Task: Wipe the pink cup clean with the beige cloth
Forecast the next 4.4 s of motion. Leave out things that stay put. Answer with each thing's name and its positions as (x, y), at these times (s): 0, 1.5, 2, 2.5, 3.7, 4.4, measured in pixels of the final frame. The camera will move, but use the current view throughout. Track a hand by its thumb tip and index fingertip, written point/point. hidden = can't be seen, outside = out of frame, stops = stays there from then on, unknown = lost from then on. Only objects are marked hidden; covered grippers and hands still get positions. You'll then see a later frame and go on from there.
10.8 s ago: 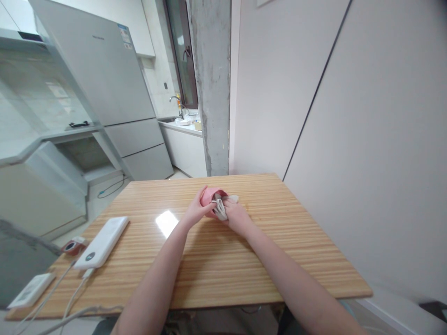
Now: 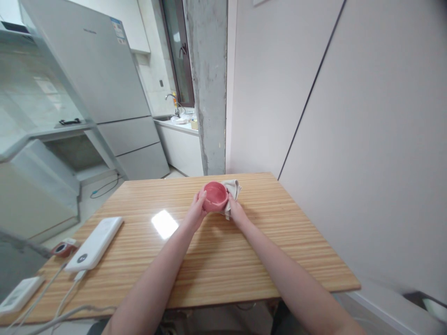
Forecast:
pink cup: (215, 197) (218, 203) (216, 207) (218, 206) (213, 203) (201, 195)
beige cloth: (232, 195) (237, 197) (233, 201) (235, 199) (231, 202) (215, 215)
left hand: (208, 191)/(207, 188) (214, 196)/(214, 196) (209, 194)/(214, 195) (211, 196)/(213, 196) (204, 192)/(209, 191) (191, 190)/(196, 187)
right hand: (227, 192)/(222, 193) (231, 194)/(226, 193) (226, 195)/(222, 197) (229, 194)/(225, 195) (226, 194)/(222, 196) (218, 201)/(215, 203)

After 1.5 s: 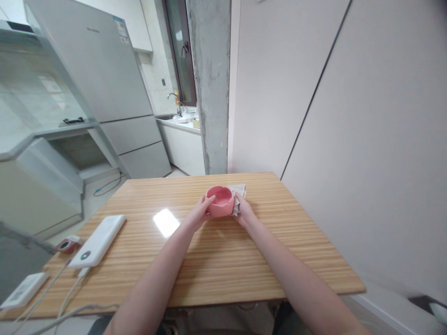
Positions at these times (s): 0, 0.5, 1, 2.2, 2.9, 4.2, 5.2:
pink cup: (220, 202) (218, 206) (219, 205) (215, 202) (203, 194) (277, 188) (276, 190)
beige cloth: (239, 196) (235, 200) (237, 198) (233, 201) (216, 214) stops
left hand: (216, 195)/(215, 195) (211, 193)/(216, 194) (212, 195)/(215, 195) (206, 191)/(211, 190) (193, 189)/(198, 186) (226, 224)/(227, 218) (220, 205)/(215, 204)
right hand: (233, 193)/(227, 192) (228, 194)/(224, 196) (231, 193)/(227, 194) (228, 193)/(223, 195) (220, 200)/(217, 202) (267, 189)/(277, 188) (224, 197)/(222, 200)

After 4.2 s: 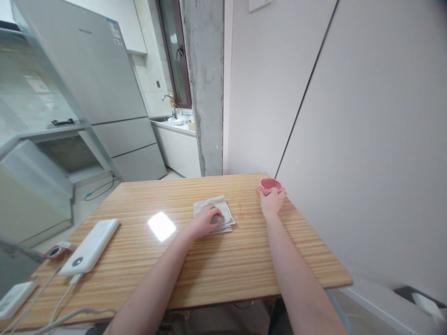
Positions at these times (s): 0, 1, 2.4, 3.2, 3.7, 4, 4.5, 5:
beige cloth: (215, 215) (213, 216) (206, 206) stops
left hand: (221, 225)/(222, 219) (215, 206)/(210, 206) (179, 201)/(178, 205) (183, 200)/(181, 195) (180, 204)/(177, 203) (178, 211)/(177, 212) (212, 210)/(216, 208) (212, 204)/(210, 211)
right hand: (261, 189)/(270, 188) (219, 198)/(217, 201) (233, 201)/(232, 197) (229, 202)/(229, 197) (222, 208)/(228, 197) (225, 207)/(228, 198) (219, 210)/(219, 203) (212, 211)/(209, 212)

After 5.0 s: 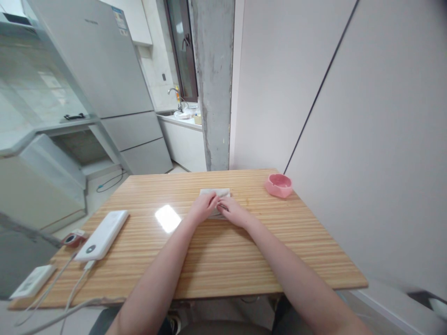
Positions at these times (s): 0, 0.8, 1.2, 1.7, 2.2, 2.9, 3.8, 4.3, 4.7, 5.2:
pink cup: (279, 186) (279, 186) (279, 186) (279, 186) (279, 186) (267, 181) (156, 192) (154, 194) stops
beige cloth: (215, 200) (295, 220) (302, 221) (302, 221) (302, 221) (302, 221) (302, 221) (303, 220) (246, 216) (170, 224)
left hand: (220, 199)/(217, 205) (220, 207)/(218, 210) (221, 212)/(224, 210) (221, 212)/(225, 210) (220, 210)/(222, 211) (218, 206)/(220, 208) (170, 193)/(164, 190) (168, 195)/(162, 192) (225, 209)/(221, 189) (161, 208)/(161, 197)
right hand: (219, 205)/(216, 206) (290, 211)/(290, 210) (220, 207)/(210, 201) (221, 209)/(211, 203) (227, 201)/(220, 195) (261, 186)/(262, 185) (235, 194)/(231, 193) (267, 202)/(266, 199) (229, 201)/(226, 196) (238, 195)/(235, 192)

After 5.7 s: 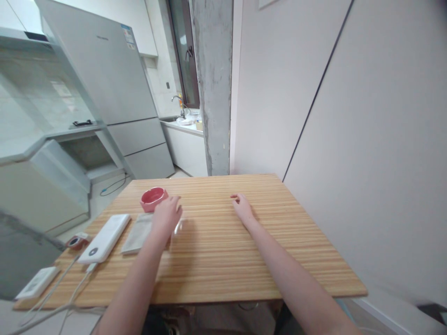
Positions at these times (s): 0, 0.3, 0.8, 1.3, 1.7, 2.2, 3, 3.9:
pink cup: (154, 200) (154, 200) (154, 200) (154, 200) (154, 200) (154, 200) (227, 200) (228, 203)
left hand: (179, 206)/(181, 199) (225, 207)/(226, 208) (229, 209)/(233, 203) (229, 209)/(233, 203) (228, 209)/(232, 204) (169, 193)/(162, 193) (231, 209)/(231, 210) (167, 207)/(166, 201)
right hand: (235, 202)/(231, 199) (233, 200)/(230, 198) (229, 206)/(224, 204) (229, 206)/(224, 204) (229, 205)/(223, 204) (226, 204)/(224, 206) (239, 189)/(235, 186) (236, 193)/(232, 190)

